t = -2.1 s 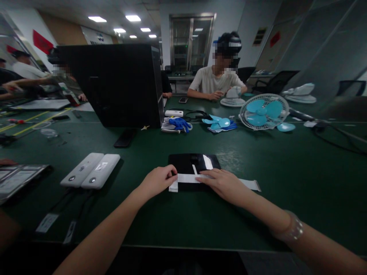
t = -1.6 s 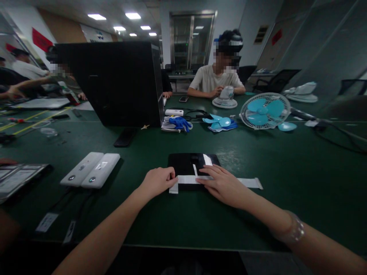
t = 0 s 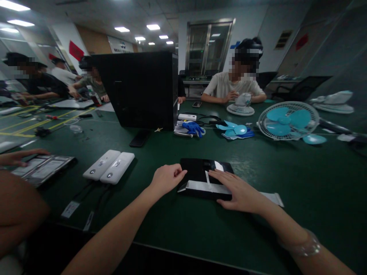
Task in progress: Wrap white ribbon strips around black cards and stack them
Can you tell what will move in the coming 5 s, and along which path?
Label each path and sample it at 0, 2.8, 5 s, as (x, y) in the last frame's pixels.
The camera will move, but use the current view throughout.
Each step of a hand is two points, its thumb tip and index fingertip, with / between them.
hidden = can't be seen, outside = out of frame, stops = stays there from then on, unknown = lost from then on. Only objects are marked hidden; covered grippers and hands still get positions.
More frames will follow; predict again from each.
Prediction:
glossy black plastic panel: (206, 175) hidden (286, 168)
white flat ribbon cable: (224, 190) hidden (229, 210)
left hand: (186, 172)/(180, 177) (186, 172)/(180, 178) (192, 194)/(193, 195)

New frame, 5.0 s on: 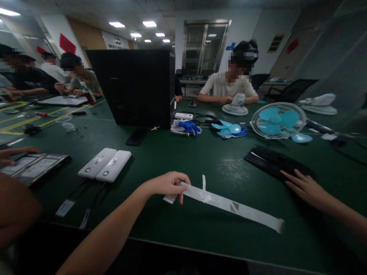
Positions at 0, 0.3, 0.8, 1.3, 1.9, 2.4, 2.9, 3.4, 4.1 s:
glossy black plastic panel: (276, 164) (219, 164) (200, 173) stops
white flat ribbon cable: (224, 203) (219, 213) (211, 194) (211, 182) (216, 184) stops
left hand: (189, 190)/(190, 191) (185, 194)/(183, 195) (188, 189)/(183, 191) (183, 177)/(181, 180) (186, 182)/(183, 178) (185, 181)/(181, 177) (184, 172)/(179, 173) stops
right hand: (287, 177)/(281, 171) (234, 182)/(226, 170) (215, 207)/(204, 181) (217, 186)/(202, 180) (214, 188)/(202, 181) (213, 190)/(205, 186) (213, 193)/(204, 190) (212, 195)/(201, 168) (211, 195)/(203, 168)

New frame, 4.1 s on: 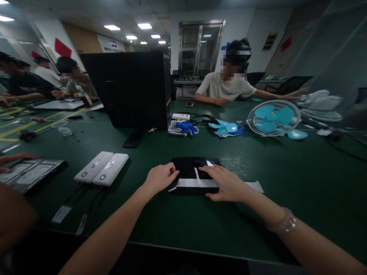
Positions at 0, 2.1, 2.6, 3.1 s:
glossy black plastic panel: (197, 173) hidden (342, 168) (342, 168)
white flat ribbon cable: (212, 184) hidden hidden (326, 189)

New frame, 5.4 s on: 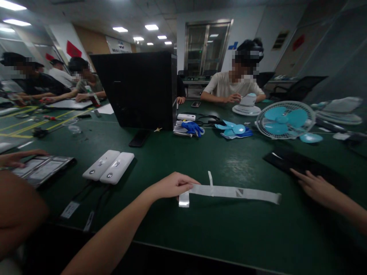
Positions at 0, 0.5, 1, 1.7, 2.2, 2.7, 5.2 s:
glossy black plastic panel: hidden (209, 169) (208, 170) (209, 167) (208, 168) (206, 171) outside
white flat ribbon cable: (227, 192) (228, 228) (217, 188) (225, 181) (224, 181) (221, 185) (363, 173)
left hand: (193, 188)/(201, 186) (191, 200)/(197, 202) (189, 178)/(193, 179) (188, 179)/(186, 175) (187, 180)/(186, 176) (184, 170)/(182, 170) (183, 172)/(182, 173)

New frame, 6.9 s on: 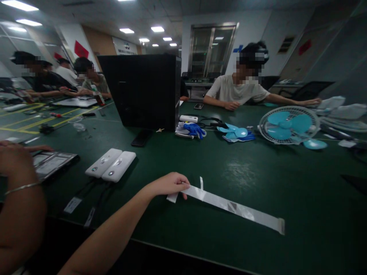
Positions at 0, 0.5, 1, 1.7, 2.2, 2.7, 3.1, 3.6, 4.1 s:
glossy black plastic panel: (358, 184) hidden hidden (201, 177) (206, 175) (207, 174) (206, 174) stops
white flat ribbon cable: (225, 204) (223, 205) (219, 217) (215, 220) (218, 188) stops
left hand: (190, 187)/(191, 190) (191, 190)/(192, 192) (191, 196)/(193, 199) (189, 199)/(185, 202) (192, 183)/(191, 186) (185, 179)/(183, 179) (187, 181)/(181, 177) (185, 170)/(179, 174) (179, 166)/(179, 163)

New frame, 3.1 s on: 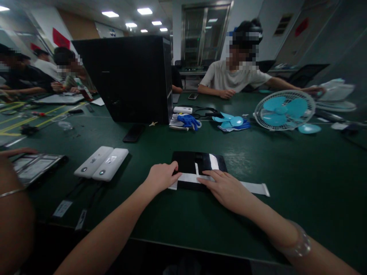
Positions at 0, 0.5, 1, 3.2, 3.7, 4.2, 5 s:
glossy black plastic panel: (199, 167) (199, 168) (196, 168) (358, 165) stops
white flat ribbon cable: (215, 181) (214, 182) (213, 181) (355, 159) (300, 159) (273, 159) (223, 192)
left hand: (182, 174)/(176, 171) (179, 164)/(174, 168) (173, 160)/(174, 157) (174, 163)/(175, 159) (174, 163)/(175, 159) (177, 162)/(178, 155) (186, 179)/(184, 182)
right hand: (210, 186)/(198, 178) (211, 184)/(200, 170) (207, 191)/(204, 166) unknown

